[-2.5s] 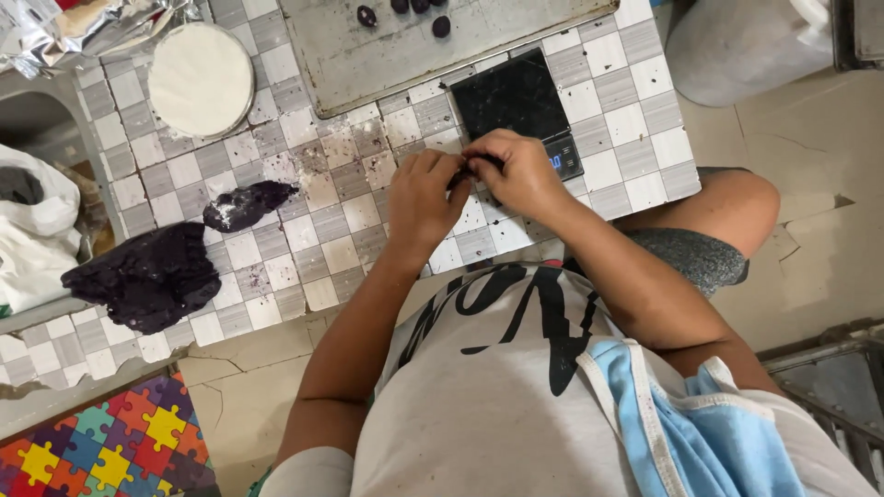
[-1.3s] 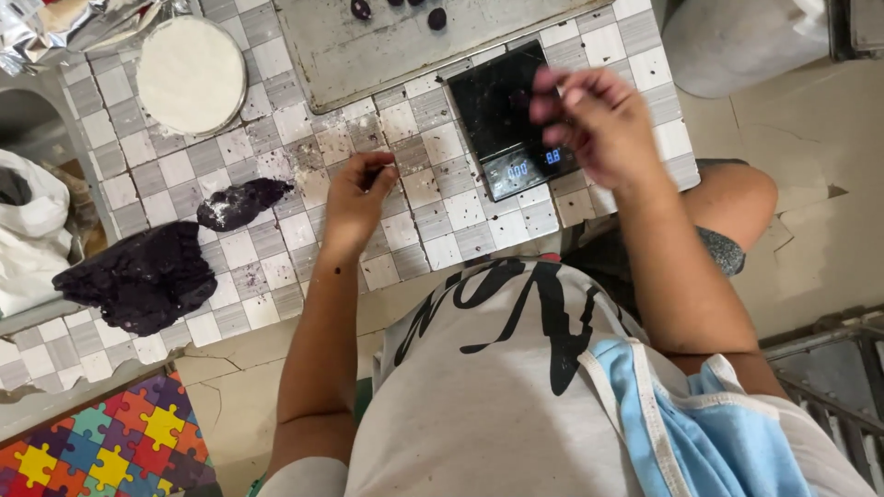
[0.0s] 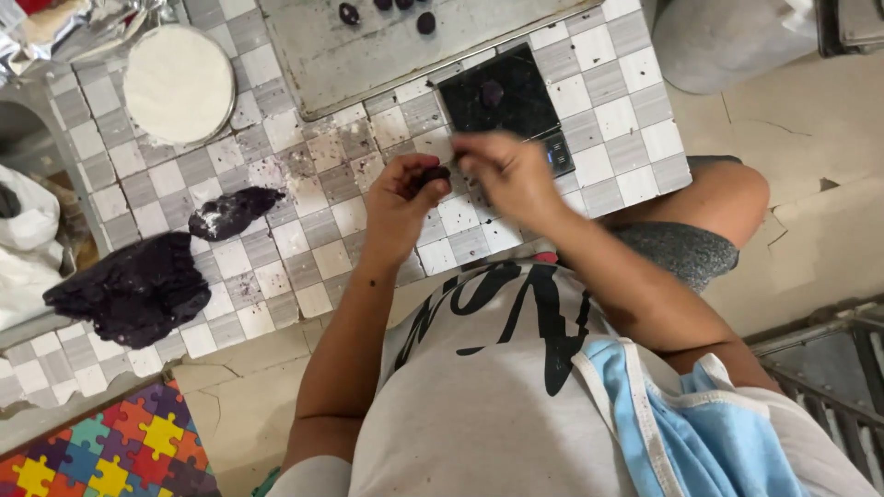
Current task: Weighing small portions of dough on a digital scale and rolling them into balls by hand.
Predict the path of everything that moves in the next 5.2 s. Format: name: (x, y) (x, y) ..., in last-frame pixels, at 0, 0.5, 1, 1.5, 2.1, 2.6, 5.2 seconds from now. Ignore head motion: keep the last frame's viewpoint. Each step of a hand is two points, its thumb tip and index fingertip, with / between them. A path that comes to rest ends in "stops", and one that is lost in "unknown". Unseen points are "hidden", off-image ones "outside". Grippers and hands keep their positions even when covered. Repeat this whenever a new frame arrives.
purple dough scrap: (430, 175) (423, 193) (396, 199) (418, 187) (395, 191) hidden (398, 195)
left hand: (444, 184)/(431, 162) (444, 193)/(434, 179) (415, 188)/(411, 174) (436, 180)/(438, 185) (400, 205)/(397, 190) (369, 158)/(404, 133) (407, 207)/(381, 159)
right hand: (463, 159)/(453, 141) (500, 151)/(485, 131) (480, 116)/(489, 76) (419, 225)/(419, 170) (522, 65)/(549, 9) (494, 171)/(460, 162) unknown

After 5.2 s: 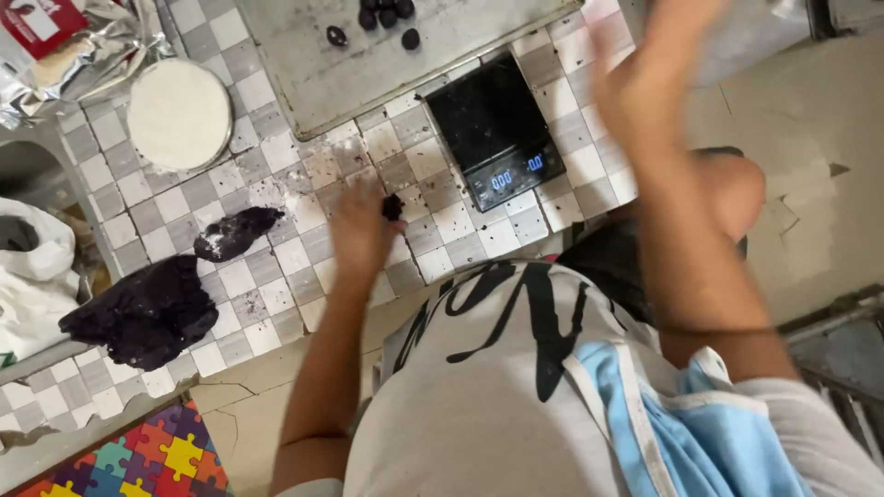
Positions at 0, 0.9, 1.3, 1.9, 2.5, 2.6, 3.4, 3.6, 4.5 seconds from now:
purple dough portion: hidden (459, 198) (476, 109) (476, 109) (445, 149) (439, 173) (491, 114) stops
purple dough scrap: (392, 207) (433, 221) (352, 220) (389, 214) (417, 191) (426, 187) (298, 198) (302, 199) (362, 203)
left hand: (401, 218)/(374, 173) (451, 211)/(439, 183) (340, 210)/(351, 201) (386, 204)/(393, 205) (405, 174)/(426, 196) (414, 169)/(432, 195) (311, 199)/(307, 187) (312, 202)/(308, 190) (372, 190)/(376, 199)

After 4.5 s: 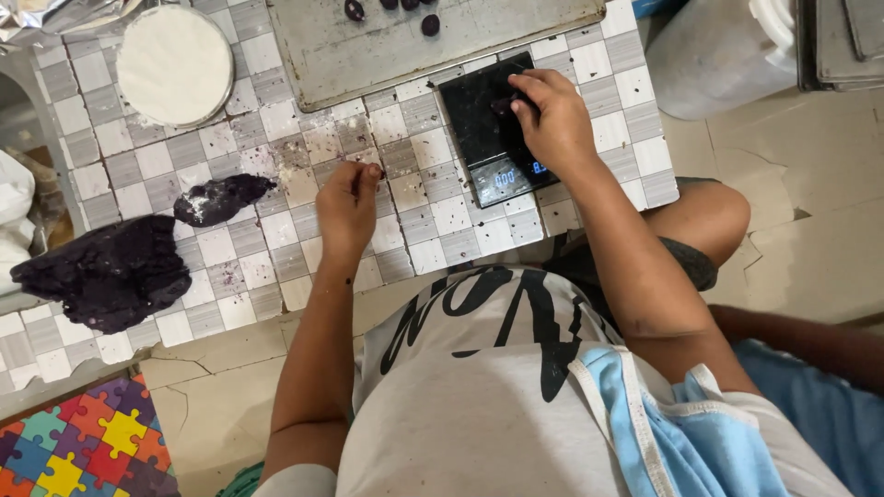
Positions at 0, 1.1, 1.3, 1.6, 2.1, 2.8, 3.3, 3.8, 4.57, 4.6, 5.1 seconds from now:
purple dough scrap: (362, 179) (345, 167) hidden hidden hidden hidden (381, 176) (381, 176) hidden hidden hidden
left hand: (375, 168)/(377, 178) (350, 165)/(356, 156) (254, 183)/(261, 170) (247, 195)/(239, 182) (263, 198)/(260, 204) (371, 149)/(407, 124) (416, 156)/(474, 117) (398, 191)/(379, 141) (306, 193)/(285, 153) (290, 200)/(267, 165) (240, 204)/(240, 201)
right hand: (517, 102)/(511, 78) (517, 113)/(508, 96) (560, 102)/(555, 85) (557, 120)/(552, 104) (526, 119)/(524, 91) (438, 192)/(425, 166) (418, 211)/(496, 91) (525, 40)/outside (508, 102)/(509, 103) (505, 104)/(511, 103) (556, 93)/(565, 63)

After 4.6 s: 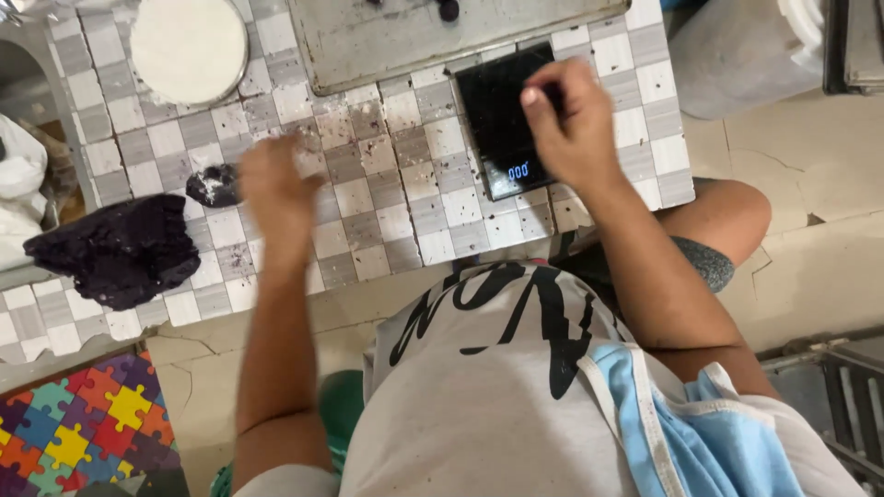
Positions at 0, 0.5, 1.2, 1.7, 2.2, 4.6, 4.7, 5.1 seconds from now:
purple dough portion: hidden (537, 118) (525, 133) (477, 163) (533, 114) hidden (451, 29) (451, 29)
left hand: (303, 183)/(281, 147) (252, 186)/(252, 182) (422, 171)/(418, 155) (470, 164)/(471, 161) (412, 173)/(409, 165) (342, 107)/(314, 115) (374, 129)/(324, 66) (306, 151)/(316, 161)
right hand: (527, 91)/(533, 90) (579, 82)/(590, 51) (516, 139)/(514, 119) (487, 166)/(488, 148) (567, 101)/(572, 81) unknown

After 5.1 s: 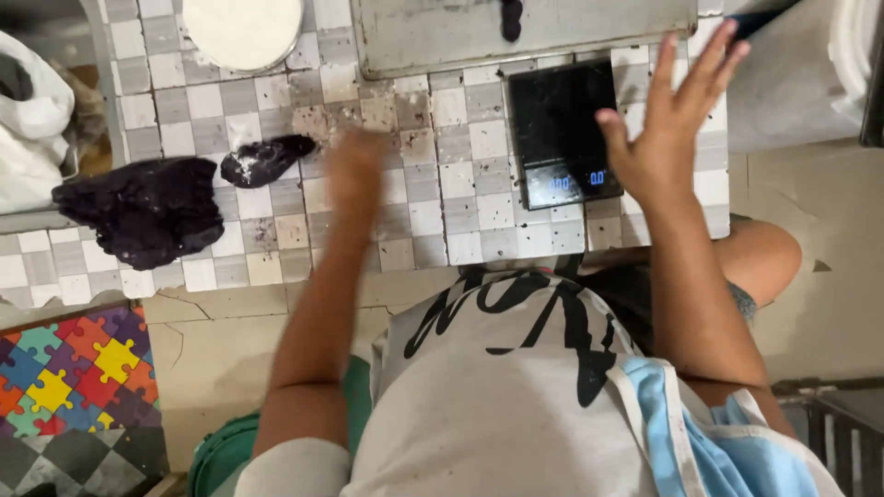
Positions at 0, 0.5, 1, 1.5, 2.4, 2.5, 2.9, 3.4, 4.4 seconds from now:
purple dough portion: hidden hidden (465, 158) (505, 145) (585, 118) (585, 118) (586, 115) (526, 148) (586, 123)
purple dough scrap: hidden hidden hidden hidden hidden hidden (371, 172) (505, 166) hidden
left hand: (347, 132)/(355, 143) (291, 146)/(295, 149) (489, 173)/(477, 168) (371, 159)/(351, 140) (300, 173)/(277, 157) (302, 169)/(279, 162) (396, 176)/(384, 163) (514, 176)/(506, 160) (286, 173)/(276, 155)
right hand: (606, 106)/(681, 38) (593, 131)/(643, 74) (531, 161)/(530, 118) (677, 94)/(634, 149) (643, 117)/(654, 80) (636, 119)/(646, 84) (584, 135)/(590, 89) (522, 162)/(519, 142) (600, 130)/(603, 108)

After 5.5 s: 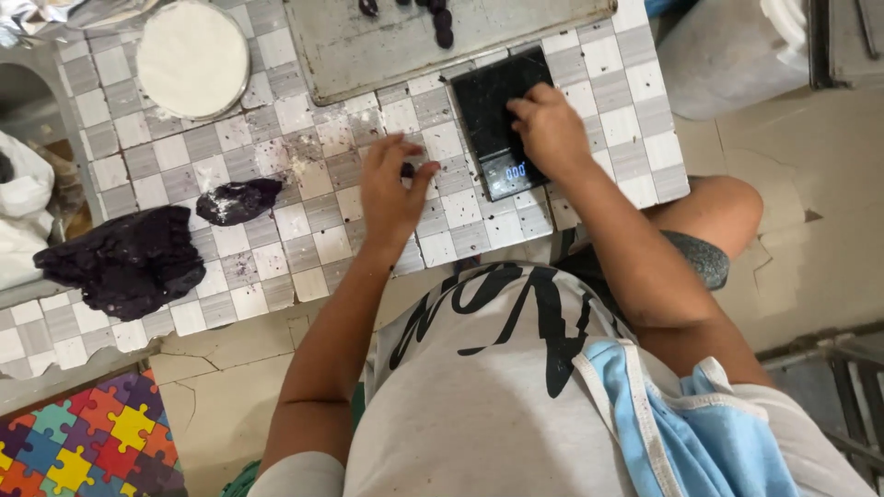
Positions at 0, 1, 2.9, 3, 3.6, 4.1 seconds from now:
small purple dough log: (238, 200) (238, 200) (238, 200) (238, 200) (399, 174) (397, 155)
left hand: (443, 163)/(432, 155) (424, 177)/(402, 168) (329, 113)/(375, 57) (311, 136)/(259, 61) (430, 176)/(404, 151) (454, 175)/(419, 136)
right hand: (512, 133)/(506, 115) (547, 126)/(554, 91) outside outside (562, 93)/(624, 17) (584, 118)/(638, 54)

